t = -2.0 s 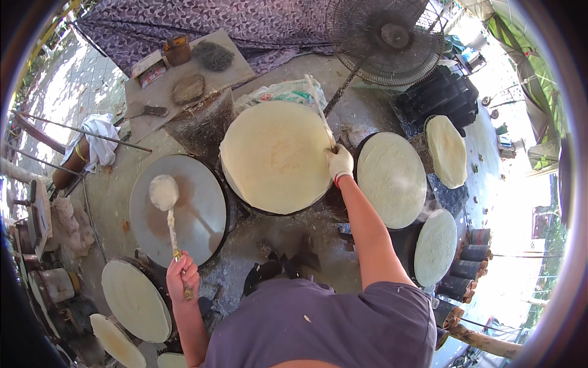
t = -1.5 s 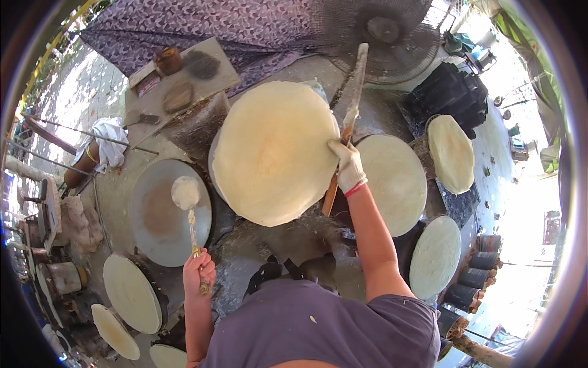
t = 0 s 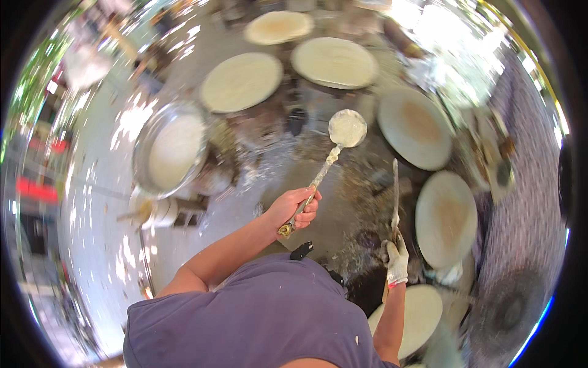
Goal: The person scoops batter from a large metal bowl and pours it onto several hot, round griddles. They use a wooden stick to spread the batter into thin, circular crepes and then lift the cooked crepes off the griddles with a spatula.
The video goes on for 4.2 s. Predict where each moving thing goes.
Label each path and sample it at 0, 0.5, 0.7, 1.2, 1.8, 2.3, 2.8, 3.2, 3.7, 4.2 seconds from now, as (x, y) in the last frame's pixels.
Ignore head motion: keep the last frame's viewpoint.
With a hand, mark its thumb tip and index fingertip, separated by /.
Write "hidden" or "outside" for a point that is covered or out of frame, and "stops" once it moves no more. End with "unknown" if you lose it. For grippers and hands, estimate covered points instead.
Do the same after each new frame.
metal ladle: (329, 161) (170, 180) (169, 173) (109, 111) (215, 105) (433, 181) (450, 236) (463, 215) (465, 191) (459, 183)
long wooden-handled spatula: (396, 216) (193, 146) (189, 149) (131, 109) (249, 116) (388, 220) (420, 265) (427, 259) (445, 236) (446, 235)
left hand: (312, 192)/(318, 200) (179, 192)/(179, 195) (176, 189)/(176, 191) (116, 124)/(117, 127) (201, 129)/(196, 131) (409, 188)/(407, 185) (431, 228)/(434, 223) (447, 199)/(450, 199) (446, 175)/(453, 176) (436, 156)/(447, 160)
right hand: (391, 246)/(396, 234) (200, 146)/(208, 148) (192, 149)/(202, 151) (134, 109)/(133, 115) (249, 127)/(250, 118) (386, 247)/(389, 240) (409, 264)/(413, 268) (423, 249)/(423, 254) (436, 240)/(435, 241) (440, 238)/(440, 240)

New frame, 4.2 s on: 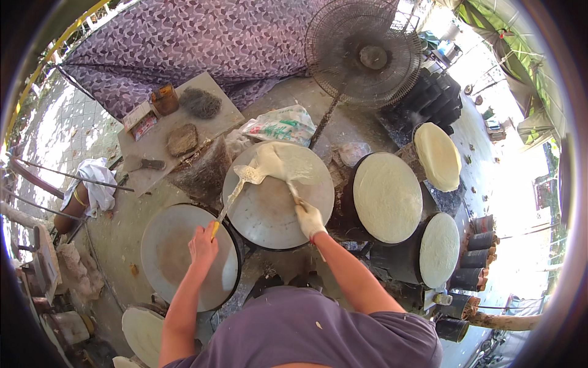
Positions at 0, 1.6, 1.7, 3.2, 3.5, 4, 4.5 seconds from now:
metal ladle: (233, 196) (255, 253) (259, 256) (185, 328) (195, 329) (240, 318) (298, 284)
long wooden-handled spatula: (294, 193) (299, 173) (300, 179) (265, 260) (282, 251) (305, 248) (321, 227)
left hand: (213, 240)/(212, 222) (275, 286)/(270, 287) (282, 294)/(276, 295) (221, 356)/(223, 352) (227, 356)/(224, 349) (263, 347)/(264, 340) (318, 316)/(316, 310)
right hand: (301, 205)/(300, 198) (307, 175)/(304, 176) (300, 185)/(297, 186) (264, 272)/(264, 268) (276, 263)/(273, 262) (306, 264)/(304, 263) (329, 238)/(327, 237)

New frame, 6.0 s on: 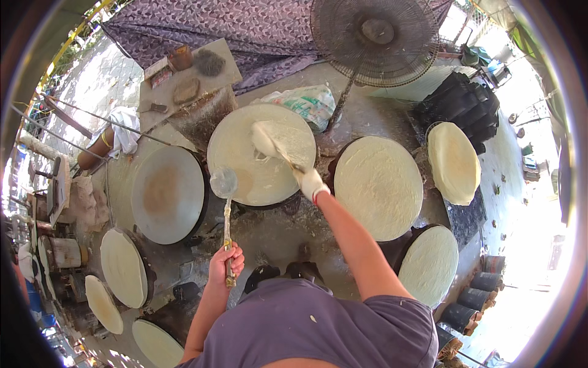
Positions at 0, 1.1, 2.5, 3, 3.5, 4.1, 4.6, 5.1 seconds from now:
metal ladle: (227, 213) (229, 197) (151, 181) (140, 192) (131, 210) (114, 227) (139, 244) (173, 261)
long wooden-handled spatula: (294, 166) (300, 195) (203, 197) (183, 189) (183, 186) (179, 169) (171, 206) (175, 212)
left hand: (231, 248)/(234, 245) (238, 228)/(234, 238) (153, 207)/(149, 204) (141, 225)/(137, 209) (134, 245)/(128, 233) (135, 249)/(134, 245) (163, 266)/(160, 266) (197, 294)/(188, 289)
right hand: (297, 168)/(295, 164) (300, 200)/(298, 195) (196, 203)/(204, 199) (187, 194)/(191, 191) (187, 195)/(189, 191) (181, 187)/(184, 186) (181, 197)/(188, 201) (181, 197)/(186, 200)

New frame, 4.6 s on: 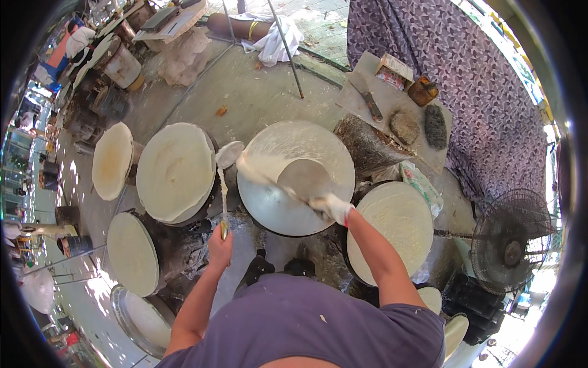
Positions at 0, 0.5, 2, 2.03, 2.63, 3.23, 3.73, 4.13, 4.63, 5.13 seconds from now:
metal ladle: (224, 187) (243, 236) (155, 238) (155, 239) (171, 253) (242, 260) (247, 257) (234, 249) (227, 243) (240, 247)
long wooden-handled spatula: (294, 194) (292, 204) (268, 231) (273, 233) (281, 242) (295, 244) (331, 210) (330, 208) (313, 218) (325, 209)
left hand: (231, 233)/(227, 228) (238, 282)/(234, 272) (163, 284)/(165, 275) (164, 285)/(165, 276) (177, 292)/(177, 289) (241, 300)/(244, 297) (243, 296)/(246, 292) (226, 284)/(230, 280) (221, 277)/(224, 274) (235, 280)/(237, 277)
right hand: (314, 203)/(313, 208) (314, 202)/(311, 205) (260, 237)/(262, 234) (267, 238)/(268, 235) (276, 256)/(275, 255) (303, 262)/(302, 258) (329, 218)/(333, 206) (327, 217)/(327, 209) (312, 227)/(313, 220) (323, 219)/(325, 212)

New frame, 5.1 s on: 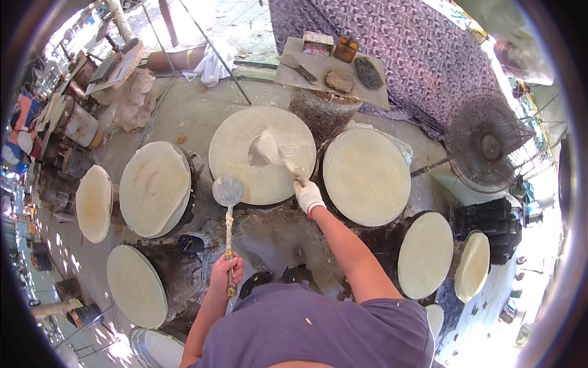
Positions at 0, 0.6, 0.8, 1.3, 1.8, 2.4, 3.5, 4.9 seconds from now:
metal ladle: (229, 223) (235, 218) (239, 203) (235, 208) (150, 288) (138, 349) (125, 317) (145, 352)
long wooden-handled spatula: (296, 174) (291, 168) (306, 187) (280, 196) (234, 208) (132, 247) (170, 147) (95, 225)
thin round crepe: (137, 286) (137, 286) (137, 286) (137, 286) (137, 286) (136, 288) (153, 191) (86, 205)
left hand: (234, 258)/(235, 255) (245, 246)/(243, 251) (255, 227)/(252, 232) (243, 233)/(246, 237) (177, 310)/(176, 308) (155, 358)/(154, 357) (140, 329)/(141, 326) (154, 352)/(158, 356)
right hand: (297, 182)/(298, 178) (297, 177)/(295, 175) (309, 202)/(306, 199) (293, 208)/(289, 203) (235, 227)/(237, 227) (137, 260)/(142, 255) (180, 159)/(187, 154) (97, 214)/(97, 213)

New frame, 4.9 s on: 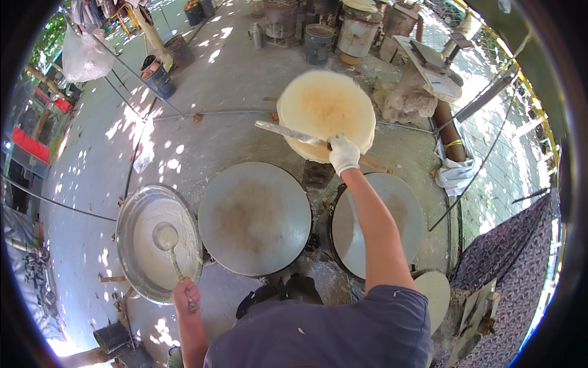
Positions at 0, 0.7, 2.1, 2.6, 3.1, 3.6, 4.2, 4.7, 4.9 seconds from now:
metal ladle: (175, 260) (157, 290) (139, 266) (370, 271) (390, 236) (387, 201) (371, 183) (344, 197) (338, 199)
long wooden-handled spatula: (314, 142) (201, 234) (172, 252) (370, 287) (394, 267) (384, 256) (387, 244) (382, 229) (393, 231)
left hand: (185, 277)/(184, 285) (169, 302)/(171, 305) (151, 291)/(148, 294) (354, 289)/(344, 290) (372, 250)/(372, 246) (363, 208)/(363, 204) (340, 194)/(344, 186) (300, 209)/(314, 198) (295, 220)/(304, 208)
right hand: (332, 146)/(331, 144) (220, 244)/(224, 243) (183, 264)/(182, 266) (371, 315)/(374, 302) (380, 285)/(387, 281) (378, 262)/(380, 260) (381, 253)/(384, 249) (382, 245)/(378, 242) (390, 243)/(389, 238)

